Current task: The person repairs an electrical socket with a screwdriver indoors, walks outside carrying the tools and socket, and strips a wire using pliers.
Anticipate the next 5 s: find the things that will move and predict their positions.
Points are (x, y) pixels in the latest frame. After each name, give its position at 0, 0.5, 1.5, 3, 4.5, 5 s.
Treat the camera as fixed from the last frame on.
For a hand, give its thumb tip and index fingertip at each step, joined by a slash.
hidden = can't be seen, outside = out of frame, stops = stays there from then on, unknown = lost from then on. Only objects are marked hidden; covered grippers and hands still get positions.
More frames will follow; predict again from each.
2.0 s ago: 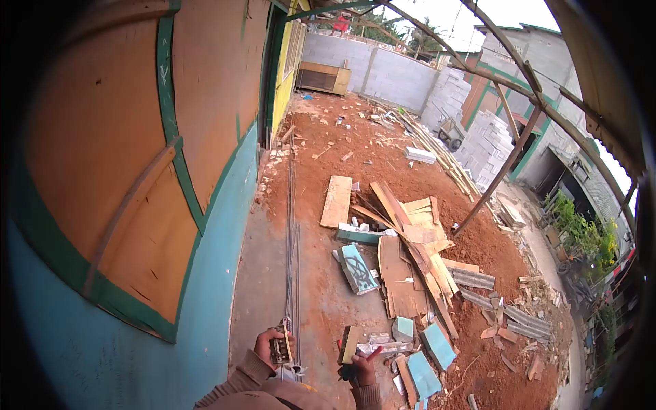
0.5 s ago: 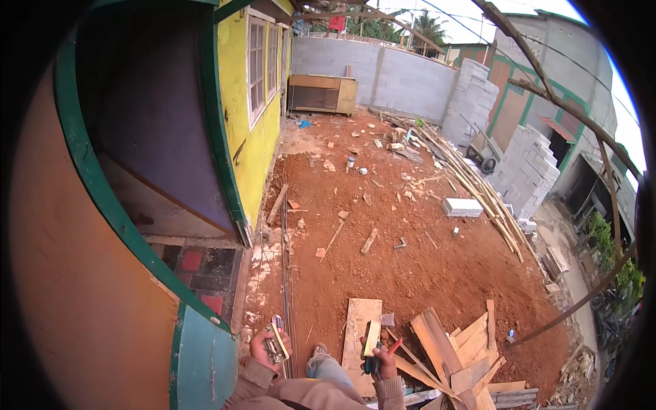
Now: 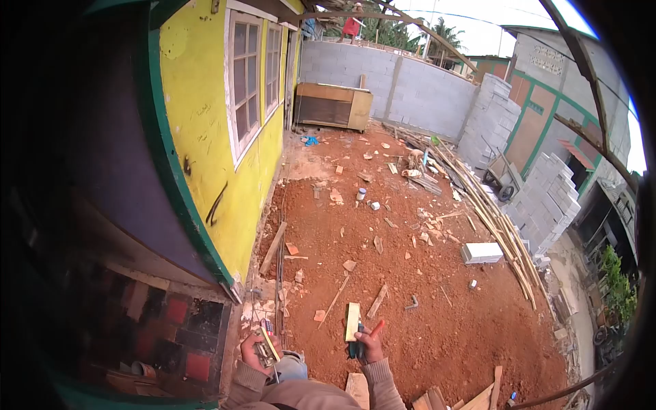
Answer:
socket base with metal terminals: (266, 348) (300, 200) (341, 126) (372, 90) (382, 85) (378, 82)
beige double socket cover: (353, 322) (359, 225) (367, 129) (388, 98) (392, 92) (381, 88)
screwdriver with flag-pattern handle: (268, 327) (303, 189) (342, 123) (372, 89) (381, 83) (375, 80)
red-handled pliers with green-handled tools: (362, 342) (361, 225) (370, 124) (388, 95) (394, 91) (385, 86)
left hand: (259, 337)/(272, 342) (297, 194)/(304, 198) (340, 123)/(343, 125) (372, 89)/(372, 90) (381, 83)/(382, 84) (376, 80)/(377, 81)
right hand: (356, 333)/(351, 329) (360, 229)/(357, 230) (369, 129)/(367, 131) (389, 97)/(387, 99) (393, 91)/(394, 93) (383, 87)/(382, 88)

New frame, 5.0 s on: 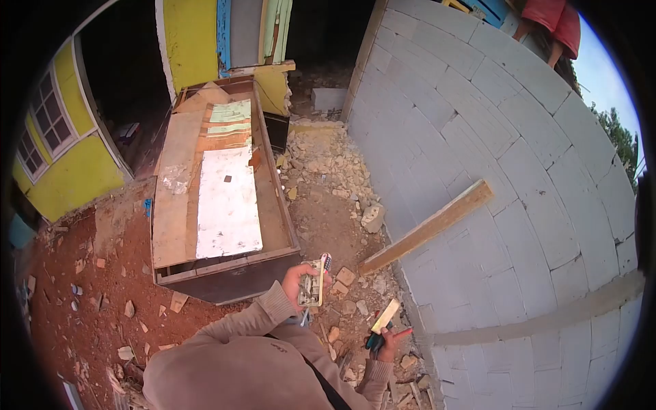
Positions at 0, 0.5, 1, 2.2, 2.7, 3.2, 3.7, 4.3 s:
socket base with metal terminals: (311, 285) (323, 220) (317, 169) hidden hidden hidden hidden hidden
beige double socket cover: (385, 317) (383, 232) (353, 165) (259, 103) (244, 88) (252, 81) (265, 80) (280, 94)
screwdriver with flag-pattern handle: (326, 262) (326, 201) (311, 156) (252, 99) (236, 88) (241, 86) (250, 86) (264, 96)
red-handled pliers with green-handled tools: (381, 339) (390, 258) (370, 186) (267, 96) (252, 97) stops
plywood sheet with peeling white and green paint: (228, 169) (228, 169) (228, 169) (228, 169) (228, 169) (228, 169) (230, 160) (216, 105)
left hand: (314, 269)/(326, 277) (322, 208)/(332, 211) (315, 162)/(324, 163) (250, 105)/(253, 100) (235, 91)/(240, 87) (246, 83)/(250, 83) (259, 83)/(260, 82) (273, 96)/(274, 93)
right hand: (383, 330)/(395, 320) (387, 237)/(383, 233) (361, 167)/(358, 167) (266, 79)/(260, 78) (253, 85)/(249, 82) (246, 93)/(240, 93) (219, 109)/(217, 114) (206, 53)/(201, 59)

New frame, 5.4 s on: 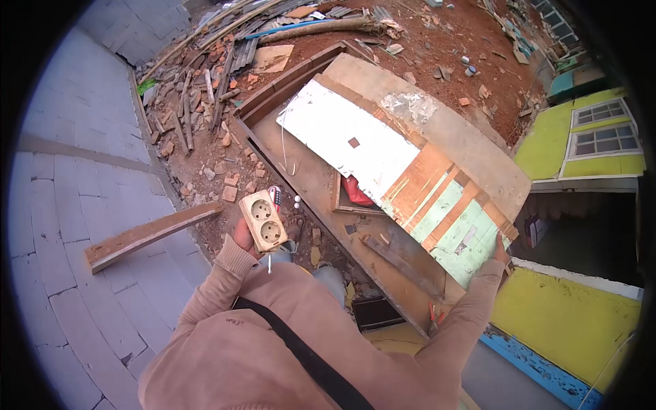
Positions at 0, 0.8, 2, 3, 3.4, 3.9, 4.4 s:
beige double socket cover: (263, 220) (353, 238) (303, 230) (321, 181) (322, 147) (310, 140) (392, 167)
screwdriver with flag-pattern handle: (275, 197) (363, 218) (324, 210) (347, 178) (347, 146) (332, 144) (411, 178)
plywood sheet with peeling white and green paint: (402, 179) (407, 164) stops
short weathered wooden plank: (400, 264) (400, 264) (429, 232) hidden hidden hidden hidden
left hand: (252, 204)/(272, 206) (349, 221)/(357, 229) (306, 217)/(316, 222) (330, 164)/(334, 188) (327, 133)/(339, 149) (308, 129)/(331, 142) (397, 162)/(407, 177)
right hand: (498, 228)/(498, 243) (354, 246)/(378, 230) (441, 231)/(441, 231) (436, 250)/(444, 255) (381, 398)/(378, 405) (446, 388)/(440, 393) outside

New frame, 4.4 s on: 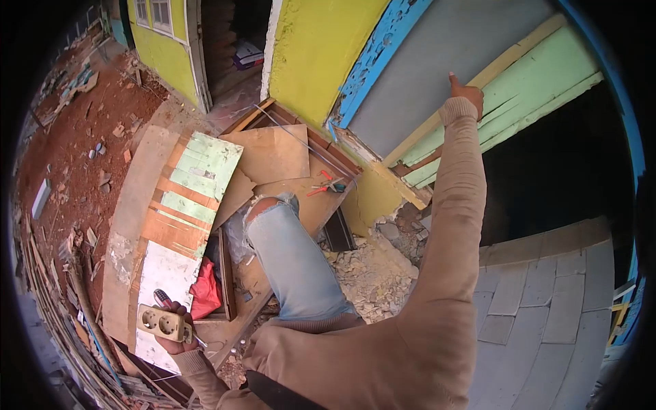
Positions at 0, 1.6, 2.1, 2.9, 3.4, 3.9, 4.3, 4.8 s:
beige double socket cover: (161, 323) hidden hidden (201, 271) (207, 277) (183, 311) (188, 319) (189, 341)
long thin wooden strip: (472, 90) hidden hidden (565, 256) (464, 263) (411, 223) (331, 201) hidden

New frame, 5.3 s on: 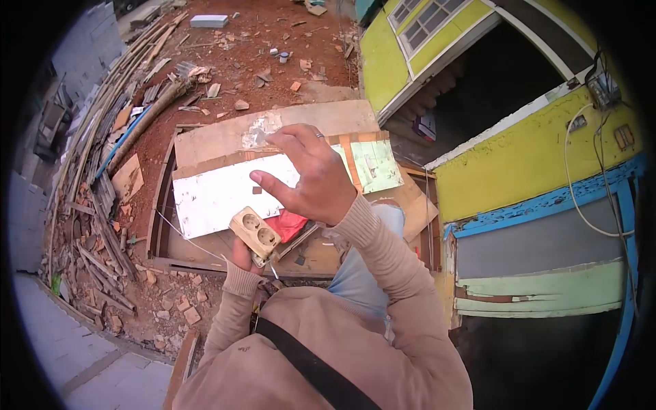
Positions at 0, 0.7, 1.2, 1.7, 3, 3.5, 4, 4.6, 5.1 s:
socket base with metal terminals: hidden (354, 232) (361, 206) (373, 207) (386, 220) (396, 232) (392, 226) (376, 229) (372, 231)
beige double socket cover: (255, 232) (381, 213) (400, 179) (380, 169) stops
screwdriver with flag-pattern handle: (273, 270) (352, 205) (355, 189) (366, 196) (391, 240) stops
left hand: (244, 224)/(254, 217) (361, 211)/(370, 215) (365, 193)/(368, 199) (376, 199)/(379, 205) (385, 214)/(397, 224) (400, 231)/(403, 234) (395, 224)/(396, 226) (379, 225)/(380, 228) (376, 229)/(377, 232)
right hand: (260, 176)/(273, 138) (390, 231)/(408, 219) (403, 185)/(414, 177) (390, 183)/(391, 186) (392, 234)/(396, 235) (401, 234)/(398, 230) (388, 247)/(387, 249) (398, 259)/(398, 258) (398, 261)/(399, 261)

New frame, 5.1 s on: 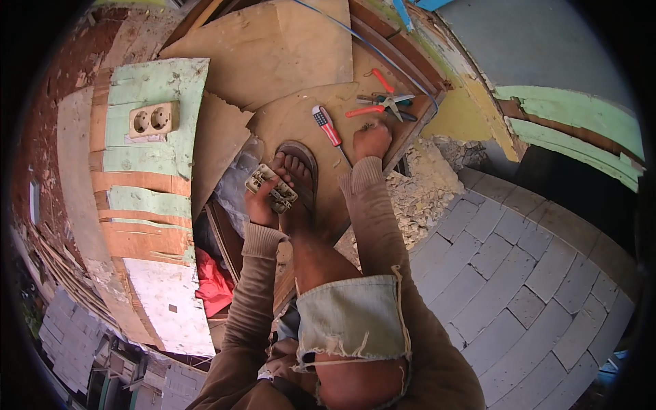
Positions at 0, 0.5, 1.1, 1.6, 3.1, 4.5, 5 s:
socket base with metal terminals: (272, 189) (274, 181) (334, 182) (426, 280) (46, 327) outside (156, 401)
left hand: (272, 179)/(280, 169) (244, 170)/(275, 158) (268, 309)/(266, 306) (288, 388)/(283, 378) unknown
right hand: (365, 128)/(368, 123) (321, 144)/(342, 129) (327, 197)/(340, 163) (406, 290)/(427, 267) unknown

